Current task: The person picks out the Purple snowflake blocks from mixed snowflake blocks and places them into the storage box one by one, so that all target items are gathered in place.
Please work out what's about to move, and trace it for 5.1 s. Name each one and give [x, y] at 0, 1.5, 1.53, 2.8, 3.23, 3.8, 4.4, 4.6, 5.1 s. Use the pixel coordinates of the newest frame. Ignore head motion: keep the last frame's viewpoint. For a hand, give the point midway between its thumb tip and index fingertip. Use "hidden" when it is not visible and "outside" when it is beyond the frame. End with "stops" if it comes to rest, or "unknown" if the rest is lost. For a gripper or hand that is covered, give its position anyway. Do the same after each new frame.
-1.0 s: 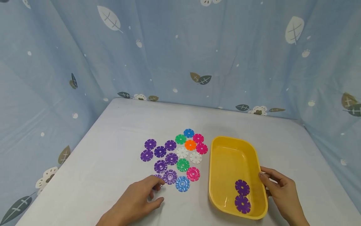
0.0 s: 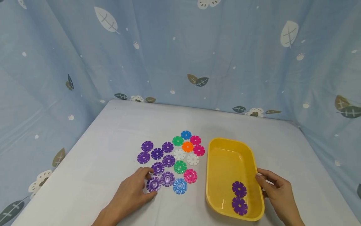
purple snowflake block: [153, 184] [151, 190] [151, 190] [186, 203] [200, 202] [216, 201] [226, 188] [229, 187] [234, 180]
left hand: [153, 184] [155, 192] [155, 193] [191, 209] [205, 209] [221, 208] [231, 195] [233, 192] [238, 186]

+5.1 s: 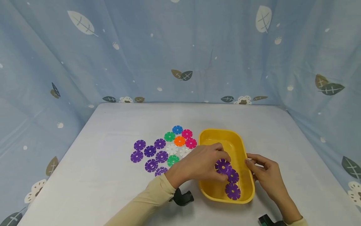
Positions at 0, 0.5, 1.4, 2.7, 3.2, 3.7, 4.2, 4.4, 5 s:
purple snowflake block: [223, 167] [227, 163] [231, 155] [232, 158] [231, 161] stops
left hand: [229, 173] [232, 168] [236, 161] [233, 165] [233, 166] [233, 166] [233, 167] [235, 166] [240, 171]

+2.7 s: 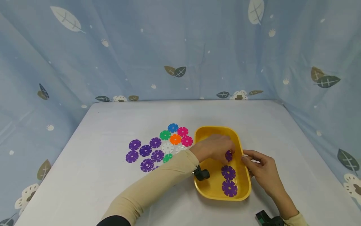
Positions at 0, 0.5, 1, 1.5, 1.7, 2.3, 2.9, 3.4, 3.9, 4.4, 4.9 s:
left hand: [230, 162] [229, 164] [229, 163] [229, 164] [231, 164] [236, 168] [239, 187] [229, 205] [223, 224] [200, 221] [182, 212]

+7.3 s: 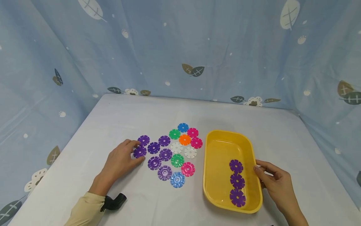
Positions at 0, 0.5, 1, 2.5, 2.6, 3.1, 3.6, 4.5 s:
purple snowflake block: [139, 152] [139, 152] [139, 155] [141, 174] [143, 177] [150, 185] [158, 190] [181, 196]
left hand: [139, 152] [139, 151] [139, 157] [144, 177] [146, 180] [154, 188] [162, 195] [186, 202]

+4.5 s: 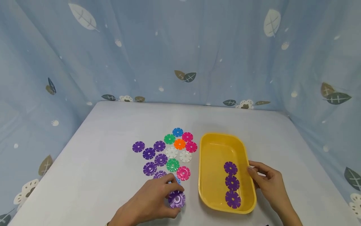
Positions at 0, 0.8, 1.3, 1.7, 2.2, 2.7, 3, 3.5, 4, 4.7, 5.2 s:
purple snowflake block: [177, 199] [183, 196] [198, 196] [204, 191] [208, 186] [213, 181] [217, 176] [220, 172] [223, 168] [227, 165] [231, 162]
left hand: [182, 205] [189, 203] [205, 202] [210, 197] [214, 191] [218, 186] [222, 181] [225, 176] [228, 174] [231, 171] [234, 168]

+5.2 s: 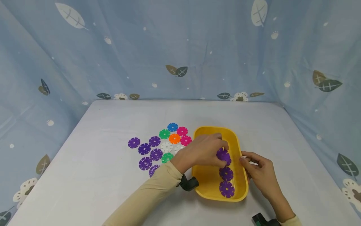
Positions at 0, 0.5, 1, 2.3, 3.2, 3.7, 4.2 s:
purple snowflake block: [223, 154] [223, 153] [221, 149] [224, 147] stops
left hand: [226, 160] [226, 158] [224, 153] [225, 151] [225, 150] [230, 149] [232, 149]

